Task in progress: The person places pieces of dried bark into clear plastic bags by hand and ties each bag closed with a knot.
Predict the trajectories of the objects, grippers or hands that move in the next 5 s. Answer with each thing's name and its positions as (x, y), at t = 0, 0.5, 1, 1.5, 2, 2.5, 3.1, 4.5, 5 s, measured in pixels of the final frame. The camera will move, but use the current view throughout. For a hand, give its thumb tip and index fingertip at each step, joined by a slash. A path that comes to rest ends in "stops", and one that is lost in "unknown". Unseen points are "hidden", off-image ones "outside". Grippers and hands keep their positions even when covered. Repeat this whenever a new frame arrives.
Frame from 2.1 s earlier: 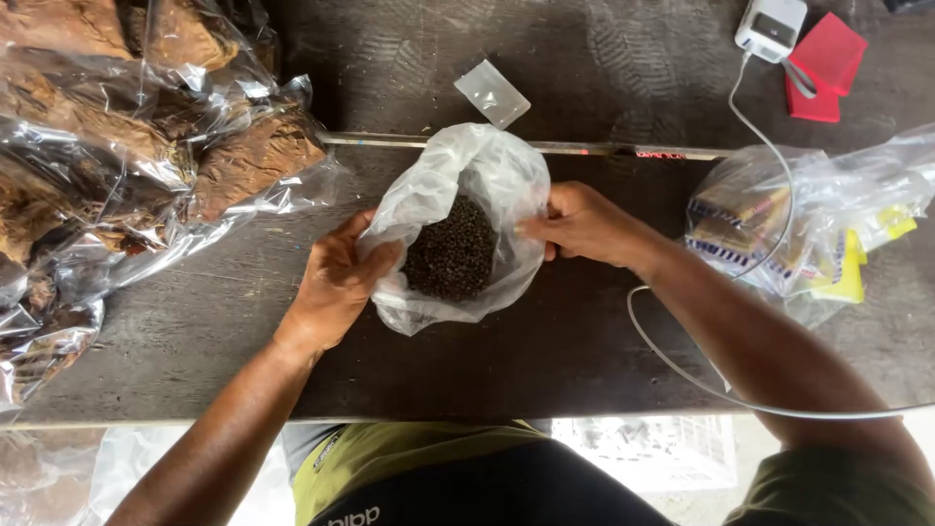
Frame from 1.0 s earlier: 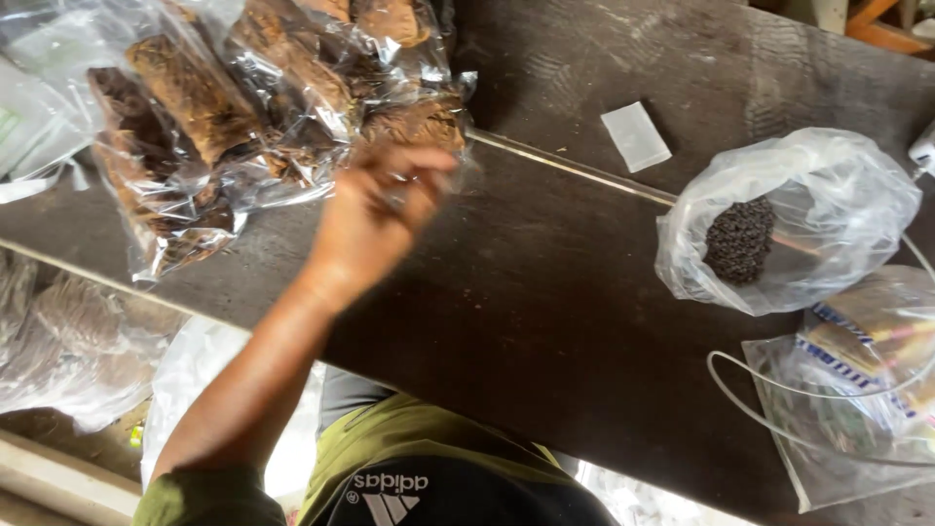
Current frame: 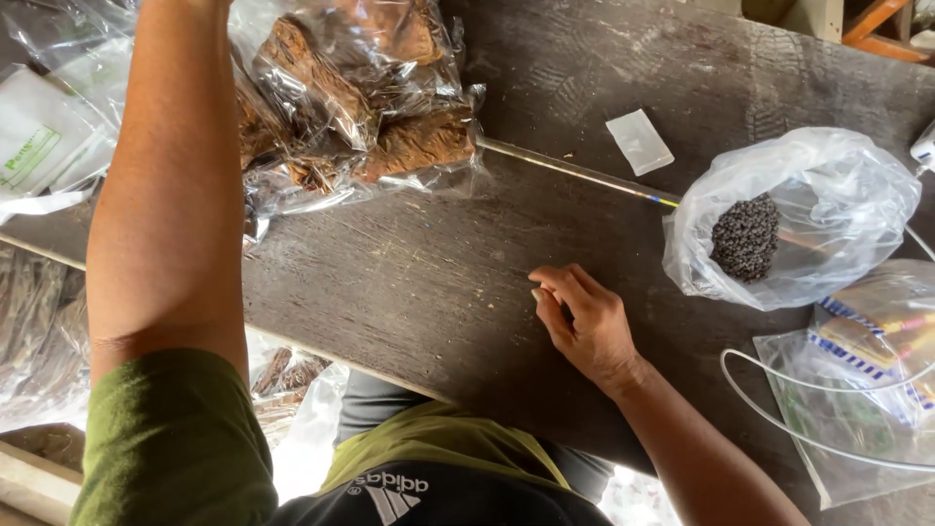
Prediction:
clear bag of dried bark: hidden (567, 213) (518, 266) (524, 262) (518, 265) (528, 255) (510, 238) (487, 251) (523, 274)
right hand: (541, 290)/(532, 278) (598, 281)/(646, 231) (483, 303)/(505, 236) (488, 305)/(504, 238) (486, 307)/(499, 243) (583, 301)/(599, 282) (607, 278)/(599, 270) (572, 263)/(568, 262) (579, 227)/(596, 202)

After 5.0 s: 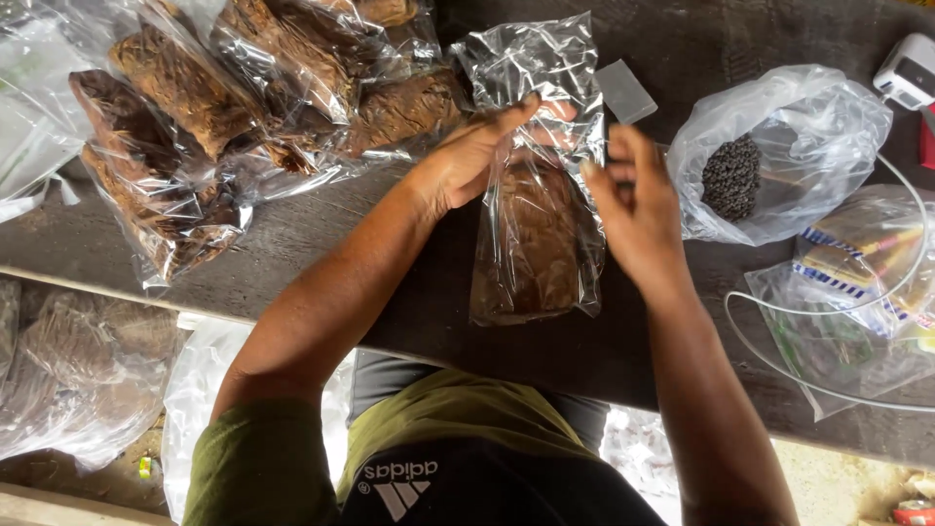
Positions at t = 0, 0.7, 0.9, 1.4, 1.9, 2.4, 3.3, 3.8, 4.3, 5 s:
clear bag of dried bark: (532, 226) (540, 225) (539, 222) (549, 214) (547, 229) (558, 287) (655, 132) (632, 269) (544, 213) (570, 191)
left hand: (527, 105)/(540, 98) (568, 142)/(579, 155) (573, 136)/(577, 154) (578, 134)/(590, 157) (597, 158)/(569, 171) (630, 207)/(605, 219) (626, 121)/(607, 127) (542, 203)/(561, 193) (547, 153)/(552, 151) (574, 147)/(577, 124)
right hand: (590, 170)/(603, 143) (583, 89)/(598, 59) (511, 240)/(510, 193) (490, 271)/(500, 200) (600, 136)/(650, 79) (588, 86)/(558, 120) (679, 160)/(668, 205) (547, 212)/(534, 210) (567, 148)/(561, 139) (580, 163)/(643, 97)

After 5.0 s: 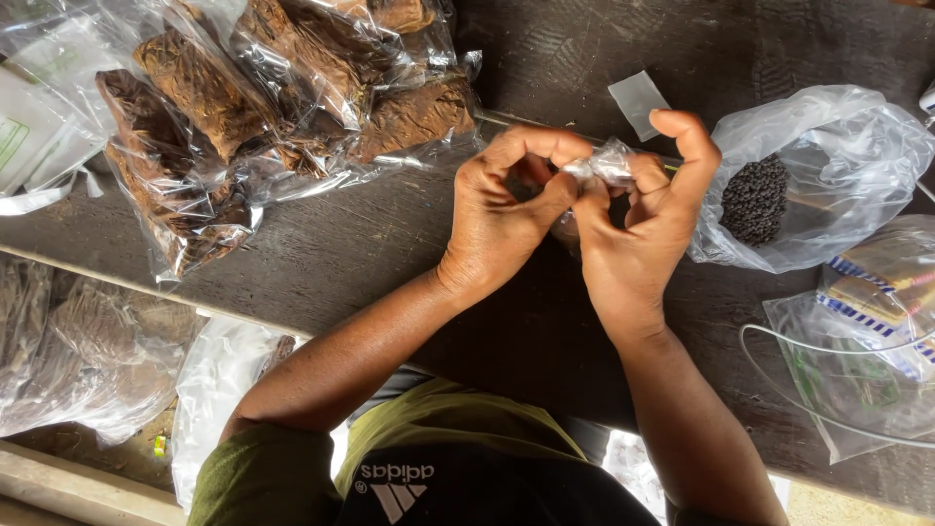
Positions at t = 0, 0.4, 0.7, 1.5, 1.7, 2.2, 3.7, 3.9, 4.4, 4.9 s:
clear bag of dried bark: (577, 212) (545, 221) (557, 210) (561, 263) (416, 274) (268, 375) stops
clear bag of dried bark: (205, 91) (205, 91) (205, 91) (205, 91) hidden hidden (345, 162) (480, 214) (610, 215) (608, 258)
clear bag of darker dried bark: (146, 127) (146, 127) (146, 127) hidden hidden hidden (330, 200) (422, 250) (407, 185) (363, 212)
left hand: (581, 169)/(584, 148) (584, 160)/(587, 74) (594, 163)/(575, 62) (553, 257)/(523, 257) (386, 302)/(353, 294) (231, 361)/(193, 326) (267, 53)/(245, 46) (465, 74)/(460, 76) (524, 185)/(506, 113) (550, 192)/(529, 188)
right hand: (587, 184)/(654, 123) (598, 172)/(609, 133) (613, 162)/(600, 160) (646, 145)/(658, 129) (636, 142)/(645, 105) (623, 139)/(610, 130) (502, 199)/(506, 167) (522, 168)/(533, 121) (684, 113)/(674, 120) (631, 140)/(622, 138)

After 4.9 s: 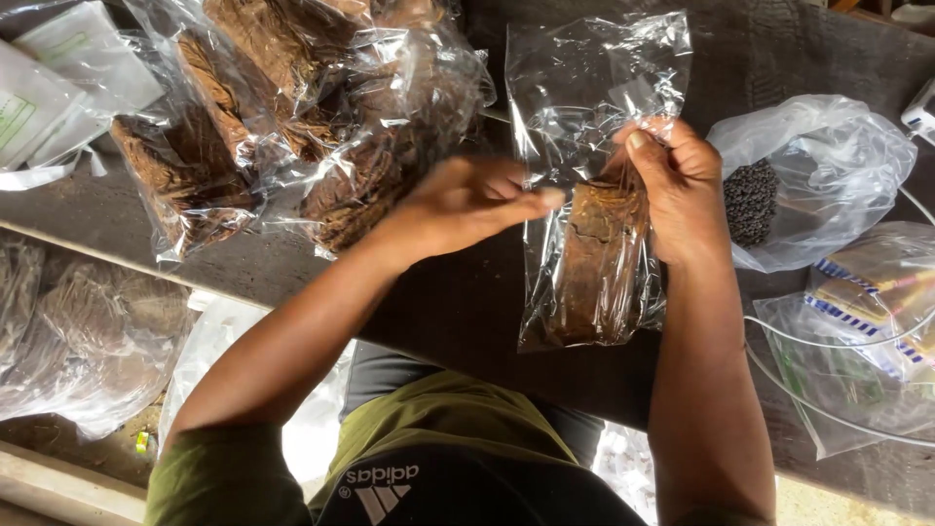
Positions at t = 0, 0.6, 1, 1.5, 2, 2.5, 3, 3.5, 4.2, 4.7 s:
clear bag of dried bark: (599, 248) (576, 229) (577, 235) (571, 241) (561, 234) (557, 243) (560, 239) (562, 248) (570, 254) (576, 268)
left hand: (546, 185)/(525, 182) (566, 134)/(570, 145) (592, 140)/(569, 151) (601, 139)/(591, 125) (539, 81)/(547, 83) (544, 121)/(549, 143) (557, 152)/(558, 165) (570, 164)/(555, 176) (572, 174)/(572, 174) (586, 168)/(572, 193)
right hand: (623, 140)/(615, 138) (524, 261)/(536, 202) (524, 260)/(531, 205) (609, 135)/(607, 123) (614, 128)/(602, 73) (600, 101)/(593, 97) (577, 136)/(575, 116) (582, 162)/(568, 143) (575, 141)/(572, 136) (585, 139)/(582, 131)

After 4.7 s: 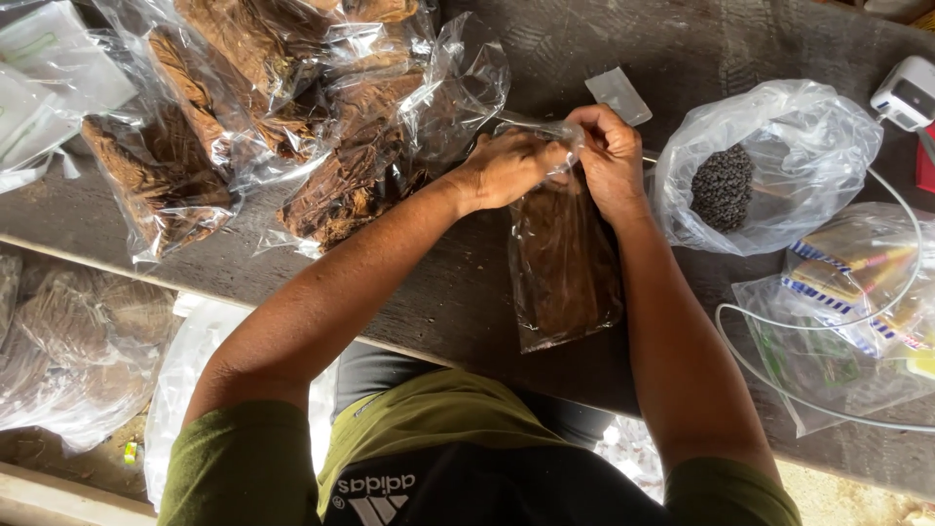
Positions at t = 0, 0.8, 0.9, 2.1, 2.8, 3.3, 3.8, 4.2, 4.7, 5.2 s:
clear bag of dried bark: (562, 256) (574, 256) (574, 257) (568, 255) (567, 261) (581, 209) (579, 193) (596, 238) (541, 238) (532, 224)
left hand: (568, 155)/(556, 181) (565, 184)/(568, 158) (560, 168)/(559, 151) (529, 166)/(511, 174) (554, 168)/(545, 173) (583, 126)/(575, 107) (594, 180)/(615, 96) (665, 186)/(680, 213) (600, 140)/(584, 177) (558, 123)/(551, 145)
right hand: (568, 127)/(564, 119) (590, 123)/(585, 114) (607, 127)/(599, 118) (532, 264)/(538, 210) (539, 279)/(546, 219) (613, 85)/(594, 68) (581, 57)/(575, 40) (603, 76)/(569, 89) (598, 88)/(566, 78) (501, 222)/(495, 171)

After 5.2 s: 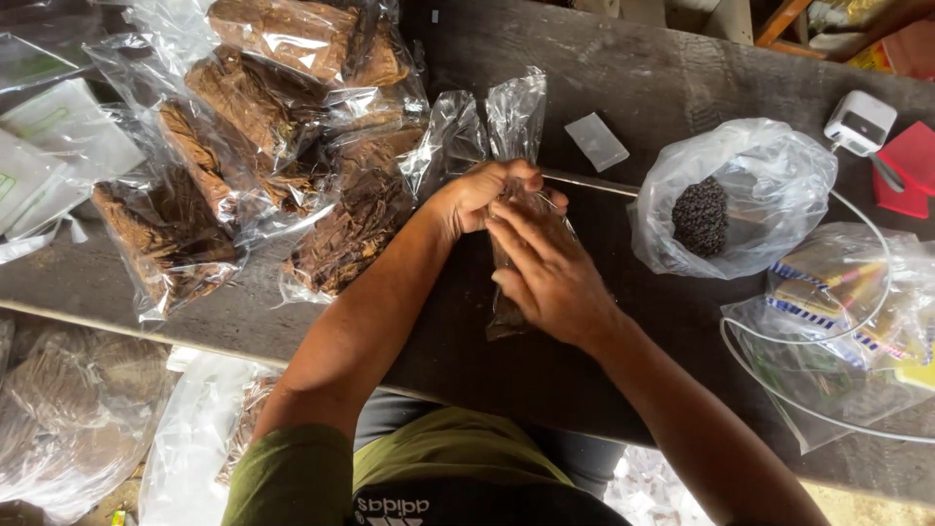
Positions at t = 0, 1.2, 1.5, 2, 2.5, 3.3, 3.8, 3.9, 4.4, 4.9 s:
clear bag of dried bark: (523, 263) (508, 313) (463, 309) (631, 174) (545, 280) (556, 252) (566, 245) (567, 246) (546, 271) (572, 284)
left hand: (540, 168)/(535, 188) (545, 231)/(539, 245) (559, 250)/(557, 261) (642, 155)/(664, 150) (539, 242)/(569, 238) (548, 190)/(558, 170) (577, 205)/(570, 165) (582, 209)/(563, 136) (581, 197)/(534, 105) (589, 269)/(585, 241)
right hand: (494, 264)/(485, 217) (525, 261)/(492, 210) (527, 271)/(526, 176) (657, 240)/(639, 278) (534, 223)/(530, 219) (571, 205)/(572, 197) (594, 206)/(589, 202) (594, 203)/(591, 199) (601, 198)/(581, 189) (632, 189)/(629, 178)

